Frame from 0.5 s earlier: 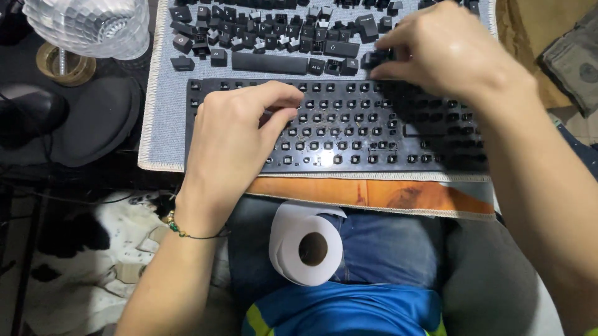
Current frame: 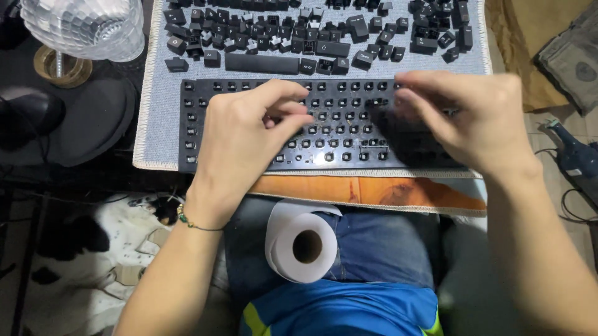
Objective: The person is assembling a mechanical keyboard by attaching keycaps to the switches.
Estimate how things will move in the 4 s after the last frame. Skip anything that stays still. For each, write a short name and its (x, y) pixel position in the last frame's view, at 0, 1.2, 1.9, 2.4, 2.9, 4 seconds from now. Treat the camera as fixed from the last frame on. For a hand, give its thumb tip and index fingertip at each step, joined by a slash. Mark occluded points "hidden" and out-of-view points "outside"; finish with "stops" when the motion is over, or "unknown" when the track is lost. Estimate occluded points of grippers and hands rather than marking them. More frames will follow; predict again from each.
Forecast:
left hand: (305, 120)/(303, 93) (216, 80)/(346, 45) (371, 163)/(389, 104) (299, 95)/(293, 95) (260, 99)/(277, 76) (276, 91)/(269, 59)
right hand: (405, 98)/(402, 76) (384, 107)/(421, 32) (474, 91)/(342, 113) (420, 94)/(429, 115) (447, 79)/(446, 123) (413, 91)/(426, 72)

